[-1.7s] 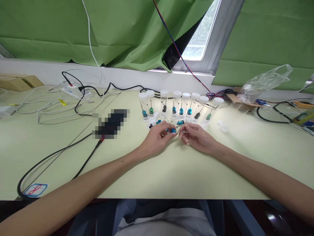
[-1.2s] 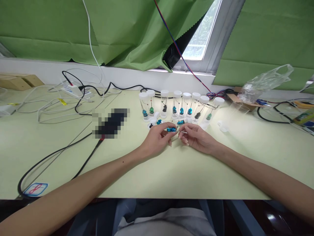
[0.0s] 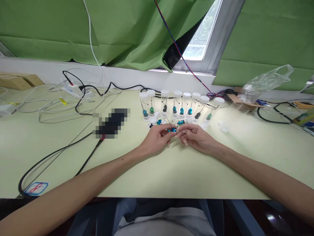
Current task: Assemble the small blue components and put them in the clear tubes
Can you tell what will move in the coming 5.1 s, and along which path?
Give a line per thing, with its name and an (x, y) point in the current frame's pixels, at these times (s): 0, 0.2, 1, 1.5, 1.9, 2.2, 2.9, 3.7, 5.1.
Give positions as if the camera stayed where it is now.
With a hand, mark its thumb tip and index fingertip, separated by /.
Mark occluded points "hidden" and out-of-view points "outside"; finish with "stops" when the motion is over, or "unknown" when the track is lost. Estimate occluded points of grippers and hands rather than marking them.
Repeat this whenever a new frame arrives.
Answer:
right hand: (187, 132)/(179, 130) (187, 132)/(180, 130) (187, 121)/(181, 131) (186, 122)/(181, 130) (185, 122)/(181, 128) (184, 123)/(180, 129) (186, 123)/(184, 128) (184, 123)/(184, 134) (183, 123)/(186, 135)

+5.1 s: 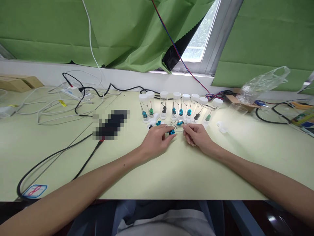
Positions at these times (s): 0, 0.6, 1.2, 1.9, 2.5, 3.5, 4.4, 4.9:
small black cap piece: hidden hidden (189, 135) (189, 129) (188, 131) (186, 131) stops
left hand: (175, 135)/(175, 130) (171, 133)/(171, 132) (170, 133)/(171, 132) (173, 136)/(172, 135) (172, 128)/(164, 139) (176, 134)/(172, 138) (177, 138)/(170, 146) (182, 147)/(172, 149)
right hand: (182, 124)/(185, 136) (181, 130)/(191, 139) (181, 134)/(189, 140) (184, 128)/(187, 130) (183, 131)/(186, 131) stops

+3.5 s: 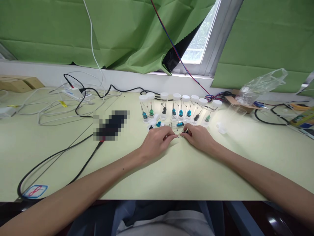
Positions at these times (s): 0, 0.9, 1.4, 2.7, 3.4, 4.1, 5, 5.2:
small blue component with thin wire: hidden (169, 132) (169, 132) (169, 132) (169, 132) (174, 134) stops
small black cap piece: (186, 132) (185, 132) (184, 132) (184, 131) (184, 131) (179, 136) stops
left hand: (175, 135)/(172, 139) (177, 139)/(170, 147) (181, 147)/(171, 150) (171, 132)/(172, 127) (172, 135)/(174, 128) (176, 130)/(171, 125) stops
right hand: (182, 133)/(184, 132) (184, 134)/(185, 132) (184, 134)/(186, 133) (184, 133)/(186, 133) (183, 132)/(182, 132) (178, 140)/(179, 138) stops

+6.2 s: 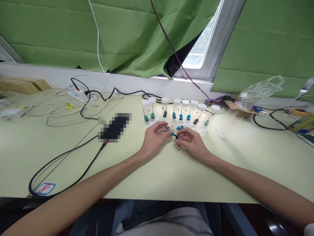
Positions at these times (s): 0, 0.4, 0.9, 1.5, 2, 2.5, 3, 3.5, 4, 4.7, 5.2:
small blue component with thin wire: (173, 134) (173, 133) (173, 133) (173, 133) (173, 134) (174, 134) (173, 134) (172, 134) (168, 128) (169, 129) (173, 134)
small black cap piece: (177, 137) (176, 136) (176, 134) (176, 136) (177, 135) (176, 136) (177, 136) (171, 138) (165, 140) (171, 140) (176, 140)
left hand: (173, 131)/(169, 125) (174, 131)/(169, 125) (173, 131)/(169, 125) (173, 131)/(169, 125) (173, 131)/(169, 125) (174, 131)/(170, 125) (174, 131)/(169, 125) (173, 132)/(169, 127) (168, 125)/(163, 121) (170, 126)/(164, 122) (174, 130)/(169, 126)
right hand: (175, 140)/(178, 135) (176, 138)/(178, 136) (178, 135)/(176, 134) (176, 139)/(178, 133) (178, 137)/(177, 133) (179, 135)/(177, 134) (179, 134)/(178, 135) (174, 143)/(174, 138) (168, 156)/(161, 144) (174, 146)/(168, 142) (177, 143)/(174, 142)

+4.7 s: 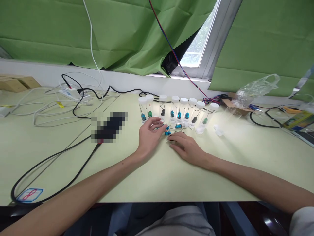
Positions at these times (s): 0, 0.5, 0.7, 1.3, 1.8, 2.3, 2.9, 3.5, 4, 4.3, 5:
small blue component with thin wire: (168, 128) (171, 133) (172, 134) (172, 135) (170, 134) (171, 131) (170, 129) (171, 130) stops
small black cap piece: (170, 139) (174, 139) (174, 138) (174, 139) (174, 137) (175, 133) (175, 130) (177, 131) stops
left hand: (168, 125)/(162, 121) (172, 129)/(168, 125) (173, 129)/(169, 125) (173, 131)/(170, 126) (172, 130)/(168, 126) (172, 128)/(168, 124) (175, 130)/(173, 128) (175, 133)/(174, 128) (175, 132)/(173, 128) (176, 132)/(172, 128) (176, 135)/(173, 130)
right hand: (172, 145)/(166, 141) (176, 142)/(172, 141) (176, 141)/(175, 138) (176, 142)/(176, 139) (176, 140)/(178, 137) (177, 137)/(178, 133) (179, 133)/(178, 131) (180, 130)/(179, 129) (180, 131)/(178, 129) (178, 134)/(178, 129) (179, 130)/(179, 137)

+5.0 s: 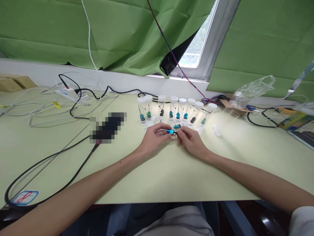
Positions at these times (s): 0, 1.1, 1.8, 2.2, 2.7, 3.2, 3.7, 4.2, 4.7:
right hand: (178, 130)/(177, 137) (178, 131)/(177, 136) (176, 133)/(174, 133) (177, 131)/(175, 136) (177, 135)/(176, 130) stops

